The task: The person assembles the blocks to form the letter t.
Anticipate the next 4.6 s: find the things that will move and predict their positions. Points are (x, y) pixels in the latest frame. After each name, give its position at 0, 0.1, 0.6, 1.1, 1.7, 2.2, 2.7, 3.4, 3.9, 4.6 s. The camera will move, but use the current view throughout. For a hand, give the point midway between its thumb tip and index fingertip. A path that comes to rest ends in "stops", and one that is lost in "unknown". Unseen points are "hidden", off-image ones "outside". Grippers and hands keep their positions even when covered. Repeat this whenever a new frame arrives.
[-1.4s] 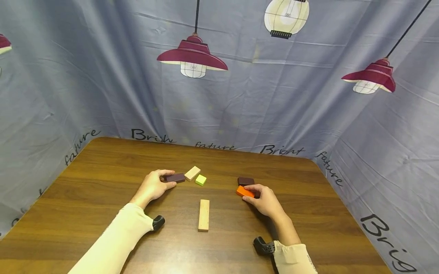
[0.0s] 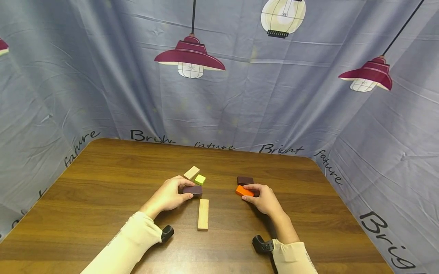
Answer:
left hand: (197, 191) (197, 192) (198, 194) (199, 195) (203, 195) (209, 198) stops
right hand: (247, 194) (247, 194) (248, 193) (247, 193) (247, 194) (248, 194) (248, 194) (248, 194) (252, 186) (254, 179)

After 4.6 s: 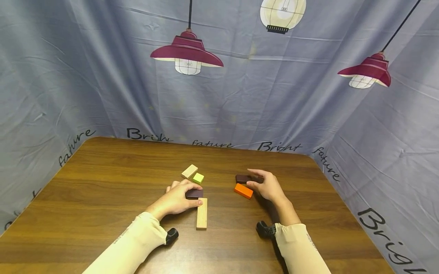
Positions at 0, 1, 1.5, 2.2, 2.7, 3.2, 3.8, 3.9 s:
dark brown block: (244, 179) (244, 179) (240, 177) (222, 186) (216, 193) stops
right hand: (252, 177) (249, 179) (245, 179) (225, 188) (219, 194) (216, 196) (213, 197) (212, 198)

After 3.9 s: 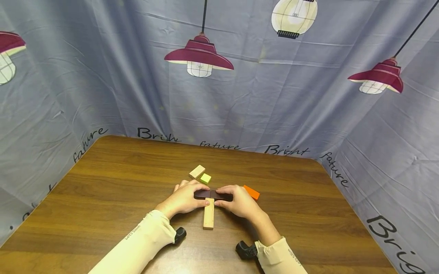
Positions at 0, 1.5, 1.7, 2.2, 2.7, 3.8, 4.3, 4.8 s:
short plain wooden block: (198, 172) (198, 172) (198, 172) (198, 171) (196, 172) (196, 169) (212, 174) (213, 179)
left hand: (213, 198) (204, 169) (202, 168) (201, 171) (200, 171) (199, 166) (216, 171) (217, 175)

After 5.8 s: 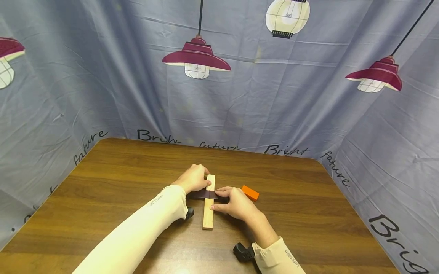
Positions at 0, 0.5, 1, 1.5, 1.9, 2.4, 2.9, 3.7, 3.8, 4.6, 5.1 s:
small lime green block: (203, 179) (203, 179) (203, 179) (203, 179) (200, 177) (200, 177) (198, 176) (205, 197) (207, 203) (209, 236) (210, 238)
left hand: (214, 180) (214, 183) (207, 167) (203, 175) (203, 178) (204, 178) (202, 177) (209, 200) (211, 205) (213, 240) (214, 244)

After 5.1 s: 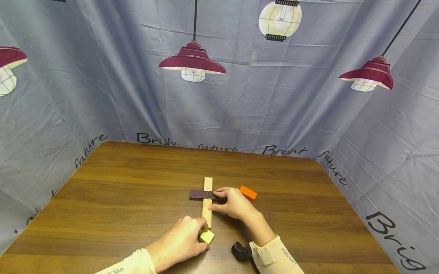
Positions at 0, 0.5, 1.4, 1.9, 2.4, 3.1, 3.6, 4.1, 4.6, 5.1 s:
left hand: (211, 242) (211, 240) (209, 187) (211, 192) stops

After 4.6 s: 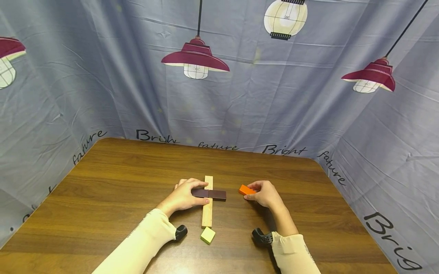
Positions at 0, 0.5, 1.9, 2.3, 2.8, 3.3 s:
orange block: (248, 191) (245, 196) (226, 232) (226, 233) stops
right hand: (251, 194) (249, 199) (232, 236) (231, 238) stops

